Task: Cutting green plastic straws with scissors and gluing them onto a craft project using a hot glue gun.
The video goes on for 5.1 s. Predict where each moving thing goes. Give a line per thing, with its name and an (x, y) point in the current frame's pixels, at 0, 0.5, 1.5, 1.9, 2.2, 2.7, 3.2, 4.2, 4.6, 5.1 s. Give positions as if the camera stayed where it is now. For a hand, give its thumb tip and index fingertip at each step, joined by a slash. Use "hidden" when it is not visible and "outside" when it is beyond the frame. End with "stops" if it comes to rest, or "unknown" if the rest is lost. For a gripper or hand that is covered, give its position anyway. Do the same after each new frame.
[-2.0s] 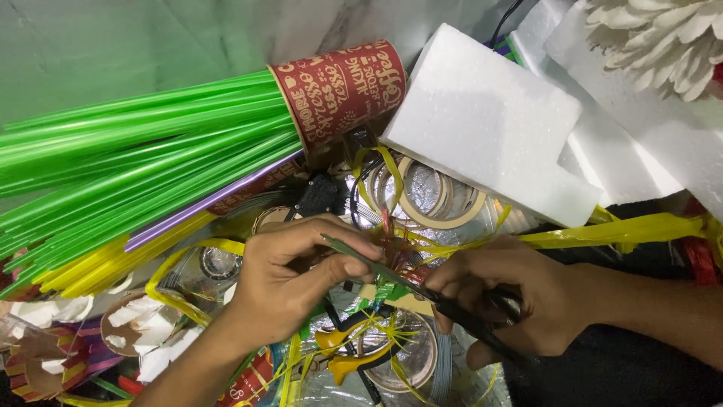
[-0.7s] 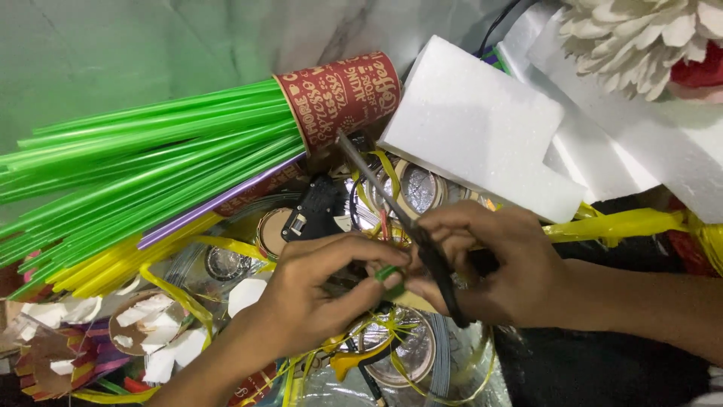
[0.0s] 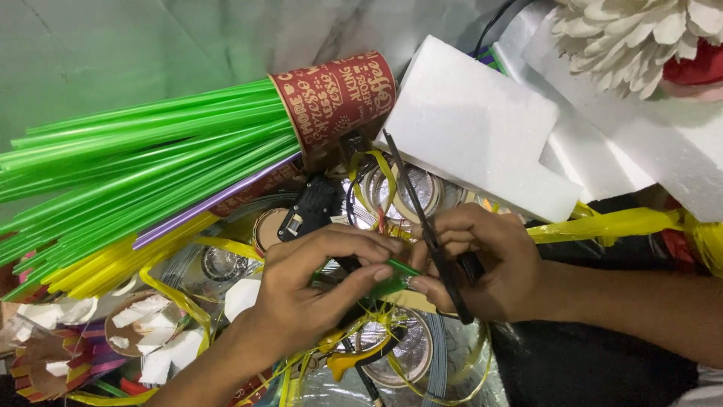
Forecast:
black-handled scissors: (428, 232) (429, 227) (414, 243) (426, 236) (432, 235) (439, 228) (423, 237) (420, 291) (423, 284) (400, 250)
short green straw piece: (401, 268) (402, 277) (393, 273) (394, 274) (398, 276) (393, 263) (348, 230) (280, 219) (270, 215) (283, 215)
left hand: (389, 275)/(385, 256) (390, 281)/(391, 270) (388, 277)/(392, 265) (394, 273)/(397, 263) (390, 280)/(385, 284) (403, 288)/(407, 261) (359, 253)/(348, 228) (294, 237)/(263, 208) (286, 231)/(253, 205) (298, 234)/(266, 208)
right hand: (413, 287)/(417, 237) (416, 287)/(422, 244) (400, 287)/(415, 241) (409, 285)/(419, 240) (414, 292)/(426, 241) (422, 286)/(437, 235) (407, 282)/(423, 237) (461, 369)/(417, 309) (480, 359)/(424, 305) (427, 269)/(414, 236)

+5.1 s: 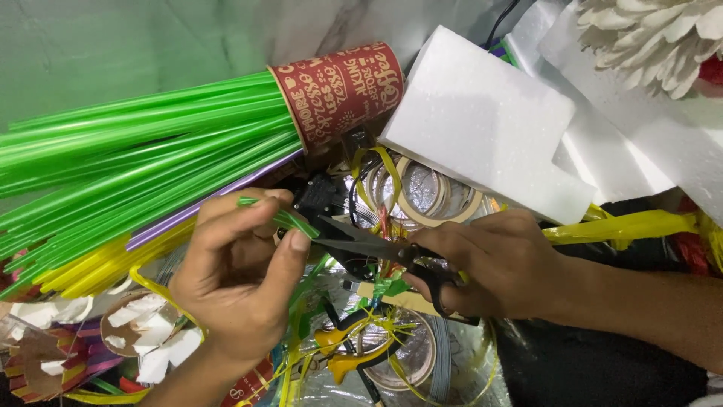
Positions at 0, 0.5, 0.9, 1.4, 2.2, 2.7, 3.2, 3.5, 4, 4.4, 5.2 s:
black-handled scissors: (404, 253) (405, 250) (403, 248) (402, 247) (412, 270) (405, 268) (403, 252) (403, 250) (401, 263) (414, 298) (433, 291)
short green straw piece: (282, 217) (278, 211) (294, 210) (314, 208) (318, 211) (321, 224) (314, 240) (312, 248) (316, 246) (317, 234) (298, 235)
left hand: (298, 236)/(265, 209) (295, 231)/(263, 204) (315, 228)/(286, 208) (333, 225)/(313, 198) (338, 235)/(328, 235) (339, 245)/(333, 253) (334, 260)/(340, 249) (334, 259)/(344, 242) (324, 262)/(275, 266) (309, 235)/(299, 238) (296, 233)/(288, 242)
right hand: (433, 274)/(420, 238) (433, 277)/(419, 237) (410, 270)/(413, 239) (407, 288)/(406, 238) (424, 340)/(404, 274) (412, 324)/(407, 263) (437, 267)/(402, 227) (434, 265)/(402, 226) (422, 281)/(397, 245) (433, 357)/(393, 288) (512, 372)/(407, 319)

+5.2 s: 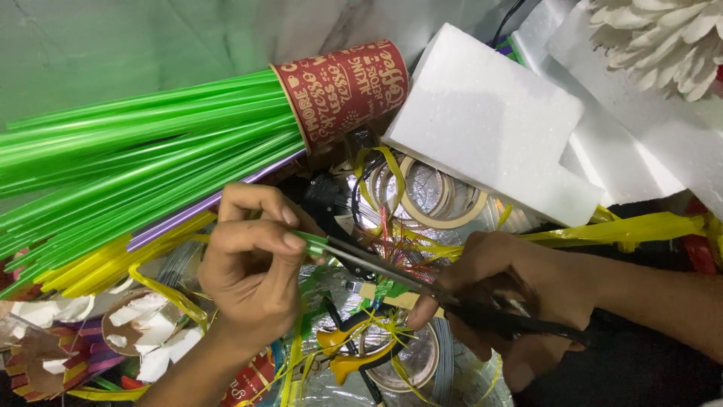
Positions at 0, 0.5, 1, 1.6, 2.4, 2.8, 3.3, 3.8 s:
black-handled scissors: (438, 296) (425, 297) (412, 273) (408, 273) (409, 275) (408, 264) (415, 273) (421, 279)
short green straw piece: (300, 237) (294, 233) (312, 234) (287, 220) (302, 219) (300, 233) (299, 232) (314, 243)
left hand: (299, 235)/(291, 244) (307, 240)/(307, 251) (308, 243)/(314, 241) (304, 238)/(298, 227) (322, 238)/(308, 222) (328, 250)/(322, 240) (331, 246)/(323, 238) (344, 263)/(339, 253)
right hand: (519, 382)/(410, 324) (448, 370)/(403, 296) (411, 293)/(400, 250) (412, 304)/(397, 253) (413, 321)/(402, 257) (434, 272)/(403, 241) (420, 307)/(400, 254) (424, 324)/(406, 256)

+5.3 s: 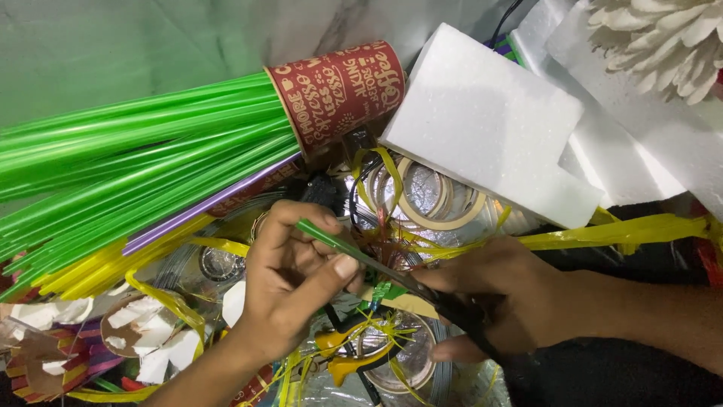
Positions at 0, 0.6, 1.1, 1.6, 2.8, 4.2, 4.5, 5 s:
black-handled scissors: (427, 294) (420, 286) (420, 287) (420, 282) (422, 283) (421, 276) stops
short green straw piece: (331, 241) (331, 247) (334, 254) (339, 255) (337, 259) (336, 268) (333, 266) (341, 257)
left hand: (353, 262)/(334, 237) (353, 268)/(339, 240) (355, 274)/(348, 244) (357, 271)/(344, 236) (356, 273)/(336, 246) (352, 266)/(338, 257) (351, 263)/(334, 254) (356, 263)/(337, 248)
right hand: (437, 355)/(404, 281) (414, 326)/(405, 261) (417, 321)/(406, 260) (415, 313)/(406, 257) (421, 302)/(408, 256) stops

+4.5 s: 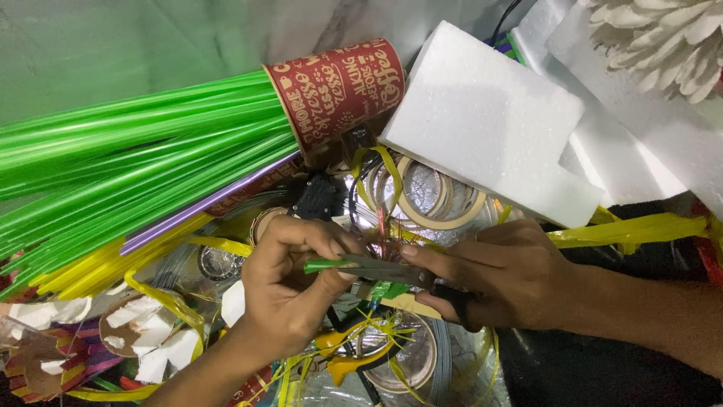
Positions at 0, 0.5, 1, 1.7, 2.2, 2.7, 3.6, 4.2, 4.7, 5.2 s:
short green straw piece: (332, 266) (340, 256) (341, 258) (348, 256) (348, 256) (348, 258) (345, 264) (348, 257) (354, 255) (352, 264)
left hand: (350, 262)/(333, 253) (356, 262)/(336, 247) (358, 263)/(338, 246) (364, 267)/(342, 251) (366, 267)/(341, 250) (365, 266)/(339, 249) (355, 267)/(327, 261) (356, 267)/(333, 244) (360, 268)/(346, 242) (368, 270)/(353, 257)
right hand: (422, 295)/(408, 251) (420, 297)/(407, 251) (419, 299)/(408, 252) (418, 317)/(407, 254) (421, 323)/(406, 256) (422, 328)/(407, 258) (419, 317)/(407, 253) (420, 328)/(404, 260) (417, 330)/(407, 260) (412, 307)/(406, 255)

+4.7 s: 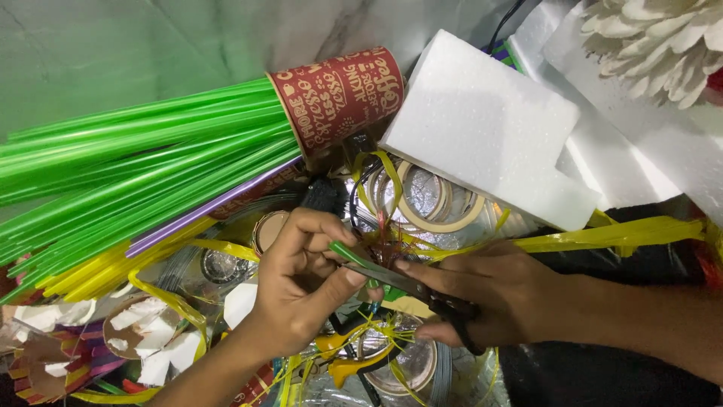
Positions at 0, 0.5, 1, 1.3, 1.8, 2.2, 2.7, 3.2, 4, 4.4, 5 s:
left hand: (360, 271)/(347, 245) (368, 273)/(354, 260) (359, 273)/(356, 261) (359, 271)/(358, 263) (363, 269)/(359, 259) (359, 273)/(359, 262) (358, 272)/(359, 261) (366, 276)/(367, 268) (371, 278)/(372, 269) (371, 277)/(371, 269) (364, 273)/(358, 264)
right hand: (417, 333)/(407, 263) (412, 310)/(406, 258) (413, 304)/(407, 257) (415, 304)/(408, 257) (415, 303)/(405, 255) (414, 303)/(406, 257) (416, 302)/(407, 256) (411, 308)/(406, 256) (413, 307)/(406, 257) stops

